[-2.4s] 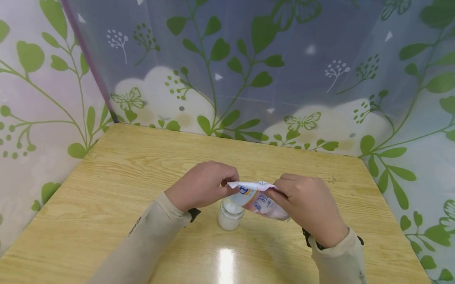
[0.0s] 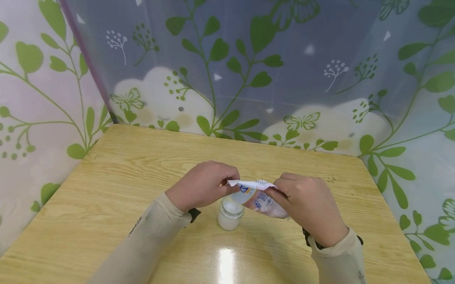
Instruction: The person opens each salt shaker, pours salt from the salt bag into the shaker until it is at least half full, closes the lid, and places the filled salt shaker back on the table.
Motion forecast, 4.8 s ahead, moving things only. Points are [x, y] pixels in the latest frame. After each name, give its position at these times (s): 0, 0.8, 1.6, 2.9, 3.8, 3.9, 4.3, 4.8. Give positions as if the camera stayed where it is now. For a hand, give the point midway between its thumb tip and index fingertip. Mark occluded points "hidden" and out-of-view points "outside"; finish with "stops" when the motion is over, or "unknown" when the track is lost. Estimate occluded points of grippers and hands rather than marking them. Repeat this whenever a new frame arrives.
left hand: [237, 187] [236, 187] [236, 189] [238, 189] [238, 189] [238, 188] [243, 187] [249, 188]

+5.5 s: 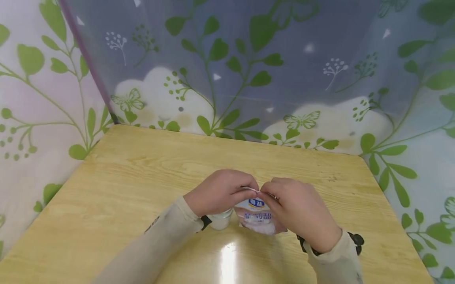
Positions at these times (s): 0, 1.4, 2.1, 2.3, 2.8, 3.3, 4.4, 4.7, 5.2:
printed plastic salt bag: [258, 214] [373, 205] [350, 202] [336, 196] [314, 201] [317, 202] [305, 204] [304, 206] [311, 205]
left hand: [256, 192] [248, 181] [246, 182] [245, 182] [244, 181] [245, 183] [247, 186] stops
right hand: [258, 195] [378, 183] [360, 181] [342, 176] [325, 187] [328, 197] [309, 217] [303, 221] [304, 220]

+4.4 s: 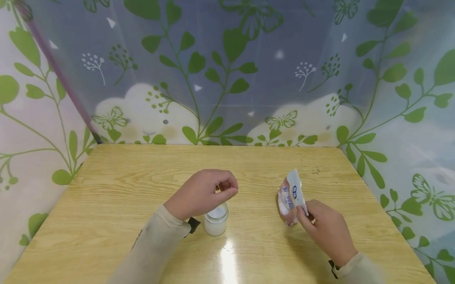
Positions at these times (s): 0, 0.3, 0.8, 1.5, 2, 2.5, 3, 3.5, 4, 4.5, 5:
black round shaker lid: [332, 234] [332, 234] [332, 234] [332, 234] [332, 234] [328, 233] [324, 232] [324, 234] [205, 209] [200, 208] [204, 210]
left hand: [237, 189] [236, 189] [236, 189] [236, 190] [236, 190] [236, 190] [237, 185] [217, 206] [220, 213] [225, 217] [227, 216]
right hand: [298, 210] [292, 215] [294, 214] [289, 208] [286, 206] [287, 208] [307, 217] [306, 229] [226, 208] [215, 213] [214, 209]

